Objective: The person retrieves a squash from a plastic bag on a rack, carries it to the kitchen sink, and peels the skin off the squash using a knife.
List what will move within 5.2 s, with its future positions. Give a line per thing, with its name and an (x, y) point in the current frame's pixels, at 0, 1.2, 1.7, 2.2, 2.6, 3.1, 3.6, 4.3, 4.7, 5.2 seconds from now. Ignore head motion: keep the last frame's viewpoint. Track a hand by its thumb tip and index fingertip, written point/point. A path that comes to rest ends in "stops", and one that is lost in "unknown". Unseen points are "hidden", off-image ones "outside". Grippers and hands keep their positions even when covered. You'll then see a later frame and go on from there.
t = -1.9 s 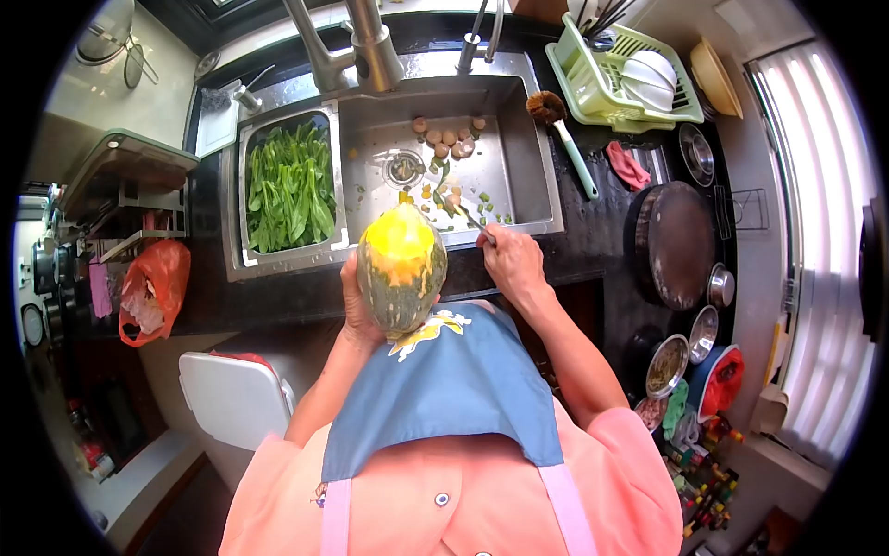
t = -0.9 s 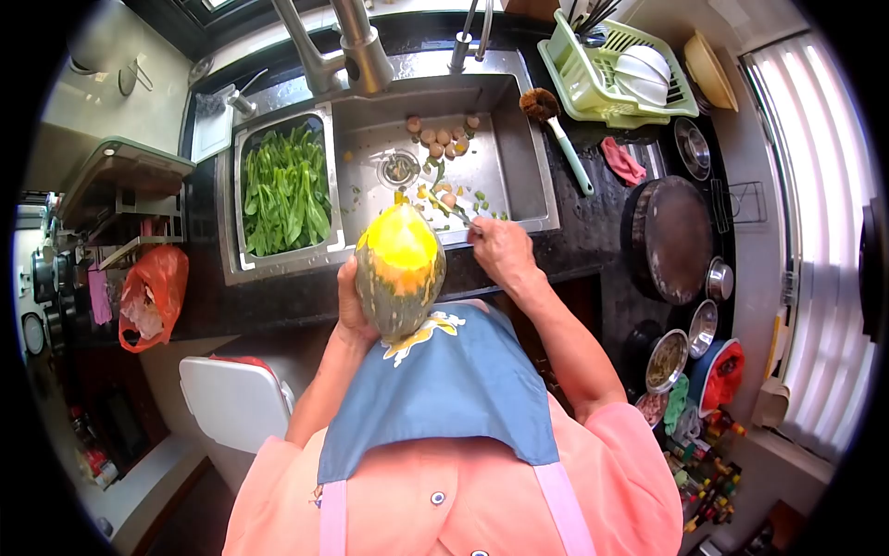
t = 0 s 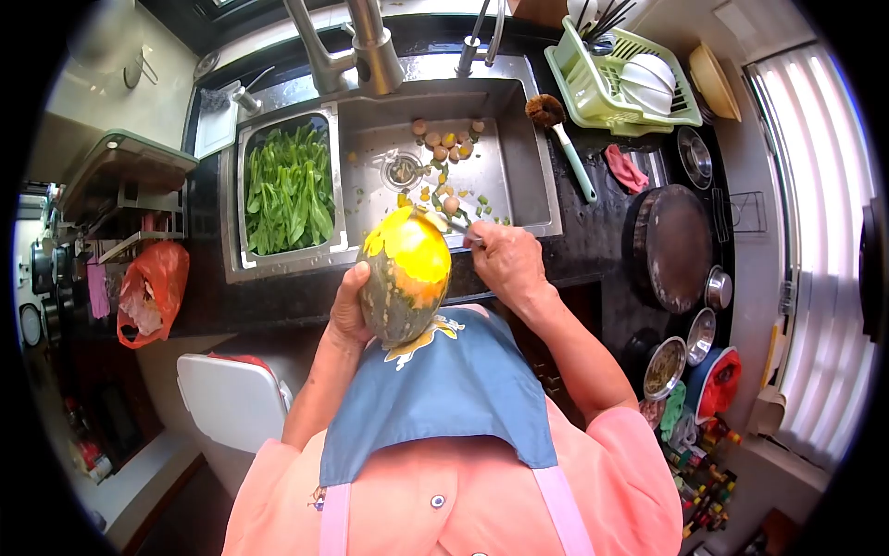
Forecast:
small kitchen knife: (460, 229) (477, 190) (445, 188) (418, 209) (421, 266) (447, 240) (447, 238) (415, 257) (413, 251) (421, 254)
left hand: (362, 262)/(403, 243) (343, 241)/(399, 227) (371, 243)/(410, 239) (421, 286)/(375, 240) (423, 276)/(376, 239) (421, 271)/(373, 237) (423, 276)/(376, 239) (404, 265)/(377, 245) (407, 273)/(369, 248) (415, 286)/(369, 246)
right hand: (477, 240)/(476, 243) (463, 210)/(459, 208) (451, 205)/(421, 228) (427, 219)/(428, 256) (451, 272)/(455, 271) (473, 246)/(472, 248) (474, 245)/(473, 247) (446, 258)/(445, 261) (446, 254)/(445, 256) (450, 255)/(451, 256)

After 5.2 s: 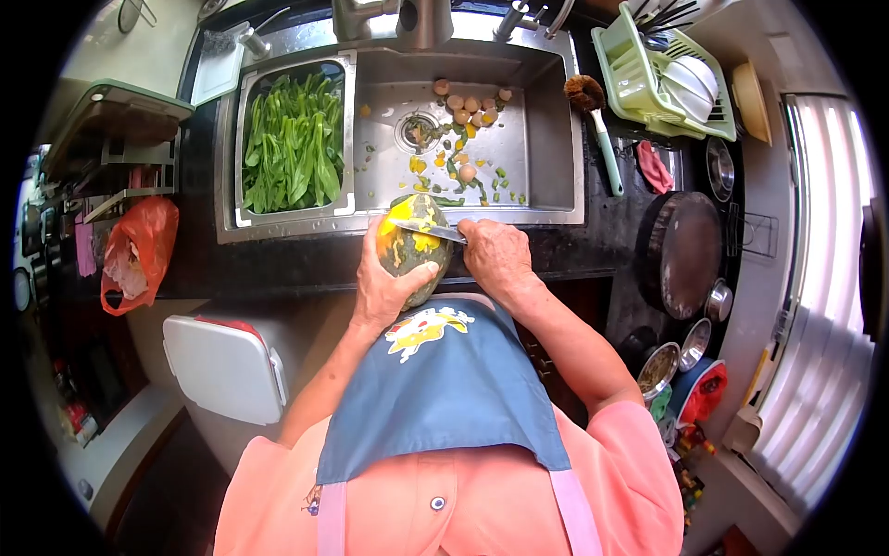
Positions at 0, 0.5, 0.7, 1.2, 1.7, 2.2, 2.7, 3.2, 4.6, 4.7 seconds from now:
green and yellow squash: (414, 245) (420, 248) (418, 251) (413, 249) (408, 252) (415, 249) (422, 246) (426, 250) (418, 262) (415, 260)
small kitchen knife: (439, 231) (442, 225) (457, 212) (459, 200) (429, 237) (449, 218) (463, 200) (473, 203) (512, 198) (493, 212)
left hand: (432, 269)/(381, 217) (438, 277)/(386, 221) (438, 286)/(388, 226) (430, 280)/(382, 222) (402, 253)/(399, 220) unknown
right hand: (471, 236)/(471, 236) (475, 232)/(475, 236) (481, 229)/(484, 229) (482, 215)/(481, 219) (471, 241)/(468, 239) (487, 224)/(487, 226) (495, 221)/(492, 223) (504, 221)/(502, 223) (529, 209)/(525, 214) (510, 230)/(506, 234)

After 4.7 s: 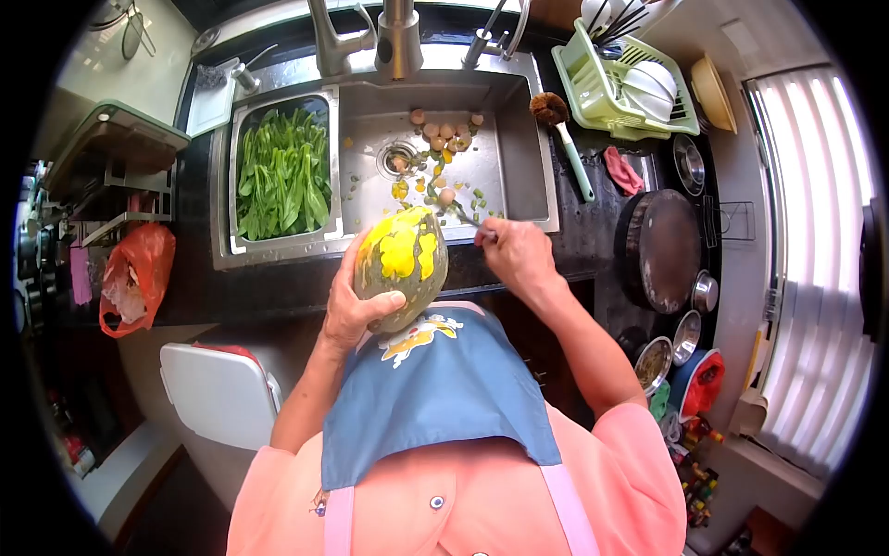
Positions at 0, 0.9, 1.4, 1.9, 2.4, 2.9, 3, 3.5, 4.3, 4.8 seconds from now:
green and yellow squash: (401, 265) (400, 255) (407, 250) (443, 231) (439, 223) (403, 231) (395, 236) (373, 237) (405, 224) (380, 218)
small kitchen knife: (469, 221) (441, 242) (453, 213) (466, 195) (466, 183) (470, 204) (477, 209) (477, 187) (443, 158) (424, 192)
left hand: (399, 303)/(375, 233) (385, 261)/(399, 237) (393, 256)/(399, 229) (442, 249)/(420, 212) (432, 240)/(418, 204) (387, 259)/(387, 204) (377, 260)/(378, 202) (347, 256)/(367, 204) (371, 195)/(398, 209) (351, 212)/(385, 200)
right hand: (487, 236)/(483, 240) (473, 241)/(469, 239) (479, 229)/(476, 229) (490, 206)/(486, 207) (495, 201)/(490, 200) (482, 221)/(478, 225) (481, 218)/(474, 224) (464, 212)/(461, 215) (429, 177)/(412, 192) (451, 207)/(447, 188)

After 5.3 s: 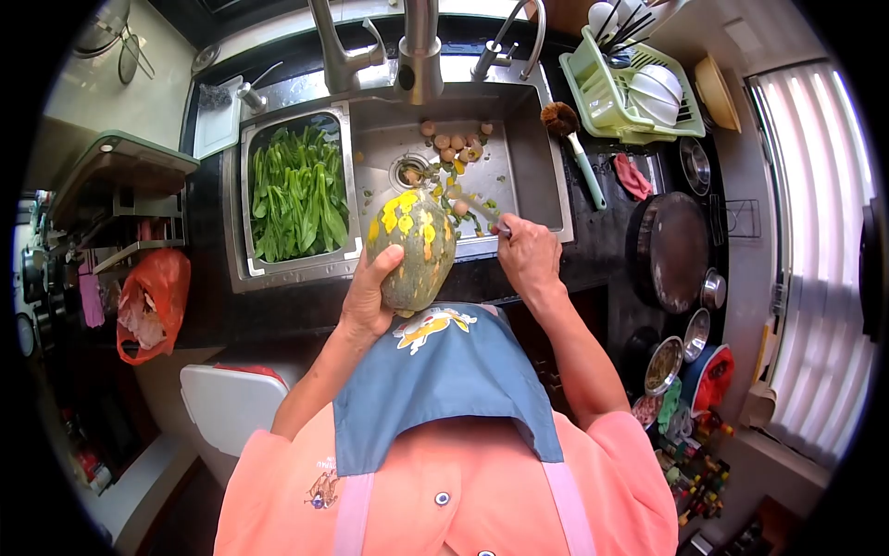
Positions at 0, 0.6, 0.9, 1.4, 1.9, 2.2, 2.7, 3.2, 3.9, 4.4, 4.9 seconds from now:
green and yellow squash: (411, 250) (416, 257) (423, 257) (421, 265) (414, 248) (415, 253) (419, 255) (422, 263) (426, 266) (404, 248) (409, 252)
small kitchen knife: (481, 211) (479, 226) (472, 222) (486, 223) (437, 241) (476, 224) (466, 229) (473, 230) (483, 228) (451, 239) (466, 231)
left hand: (398, 248)/(404, 222) (408, 265)/(407, 228) (411, 262)/(415, 229) (406, 280)/(410, 233) (381, 237)/(415, 229) (385, 242)/(417, 236) (396, 259)/(416, 239) (395, 269)/(415, 246) (405, 281)/(417, 235) (348, 237)/(415, 226) (360, 250)/(418, 234)
right hand: (503, 229)/(502, 231) (500, 238)/(498, 243) (495, 240)/(492, 242) (504, 242)/(500, 247) (475, 255)/(470, 248) (497, 239)/(493, 238) (488, 239)/(484, 240) (489, 241)/(488, 246) (500, 245)/(493, 246) (479, 248)/(475, 243) (488, 245)/(485, 246)

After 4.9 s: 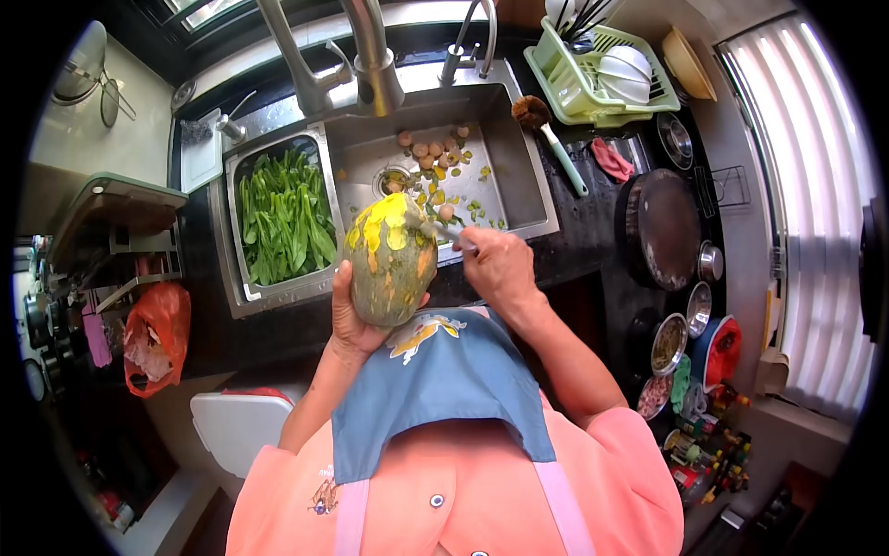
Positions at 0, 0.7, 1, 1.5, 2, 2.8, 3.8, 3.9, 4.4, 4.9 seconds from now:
green and yellow squash: (390, 259) (397, 268) (395, 271) (399, 274) (385, 283) (409, 254) (423, 324) (419, 326) (378, 233) (406, 237)
small kitchen knife: (444, 232) (447, 234) (434, 241) (439, 241) (469, 224) hidden (551, 171) (547, 172) (521, 181) (430, 224)
left hand: (342, 261)/(398, 241) (344, 269)/(402, 250) (338, 271)/(400, 247) (340, 275)/(401, 251) (328, 292)/(385, 245) (399, 251)/(397, 173) (245, 317)/(368, 255) (241, 319)/(364, 257) (311, 203)/(401, 189) (370, 218)/(405, 212)
right hand: (468, 243)/(465, 244) (470, 244)/(466, 248) (466, 254)/(461, 257) (466, 253)/(462, 255) (480, 245)/(471, 249) (464, 211)/(427, 230) (512, 213)/(476, 217) (509, 215)/(473, 219) (487, 221)/(482, 214) (466, 226)/(459, 218)

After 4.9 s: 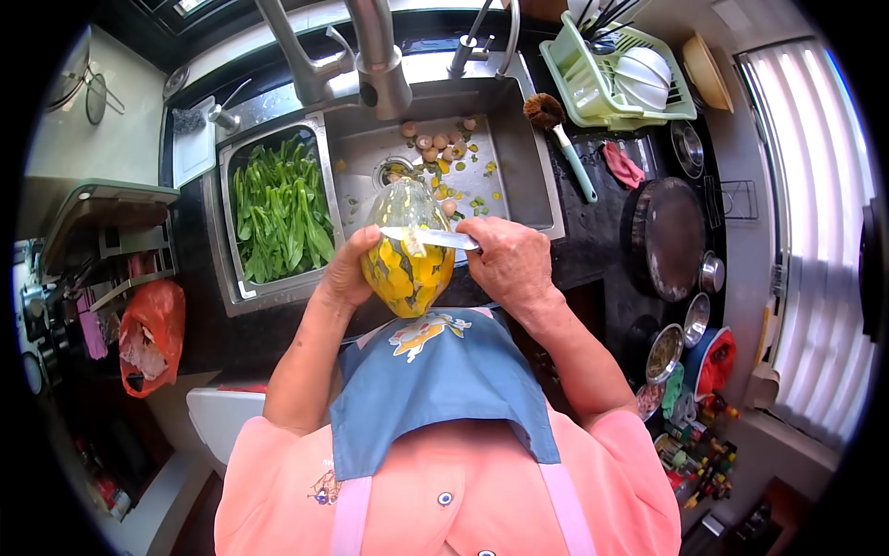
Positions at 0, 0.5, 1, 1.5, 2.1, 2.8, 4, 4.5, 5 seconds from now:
green and yellow squash: (408, 250) (423, 266) (417, 265) (416, 273) (411, 262) (410, 271) (409, 256) (406, 259) (411, 273)
small kitchen knife: (435, 238) (476, 226) (480, 216) (483, 214) (481, 219) (490, 222) (432, 248) (483, 225) (465, 239)
left hand: (371, 231)/(408, 220) (398, 240)/(431, 228) (388, 237)/(422, 233) (383, 246)/(421, 240) (366, 233)/(413, 223) (366, 241)/(417, 230) (360, 220)/(412, 213) (359, 226)/(412, 220) (365, 235)/(418, 231)
right hand: (473, 241)/(466, 233) (493, 234)/(494, 235) (502, 237)/(499, 241) (500, 241)/(497, 245) (498, 242)/(495, 245) (507, 241)/(503, 244) (472, 260)/(468, 255) (498, 242)/(496, 245) (484, 257)/(482, 257)

